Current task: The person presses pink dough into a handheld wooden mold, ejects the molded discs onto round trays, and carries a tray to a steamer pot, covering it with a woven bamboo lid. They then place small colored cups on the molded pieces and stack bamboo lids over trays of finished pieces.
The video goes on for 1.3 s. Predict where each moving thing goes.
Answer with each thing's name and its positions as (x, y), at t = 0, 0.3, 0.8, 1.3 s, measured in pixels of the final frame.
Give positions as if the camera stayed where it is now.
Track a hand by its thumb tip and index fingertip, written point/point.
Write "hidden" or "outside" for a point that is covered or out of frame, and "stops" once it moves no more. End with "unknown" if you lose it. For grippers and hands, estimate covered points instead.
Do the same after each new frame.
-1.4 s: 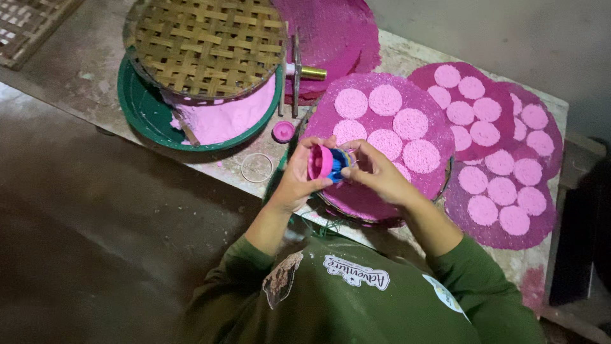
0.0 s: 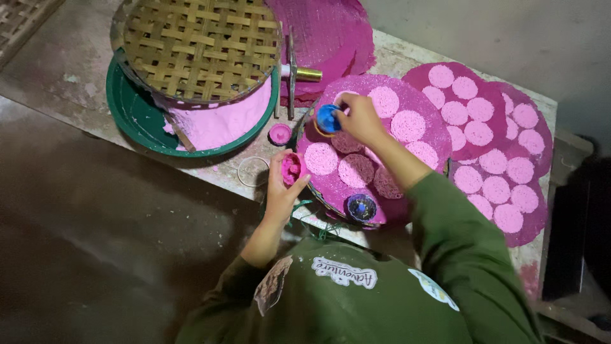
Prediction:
pink plastic cup: (291, 168) (273, 172) (269, 162) (272, 150)
bright blue plastic cup: (328, 118) (324, 107) (435, 117) (436, 113)
orange plastic cup: (322, 130) (316, 112) stops
left hand: (308, 178)/(290, 153) (289, 180)/(270, 157) (285, 167)/(260, 149) (207, 108)/(175, 98)
right hand: (332, 112)/(335, 106) (332, 98)/(332, 87) (449, 106)/(452, 100) (516, 165)/(520, 156)

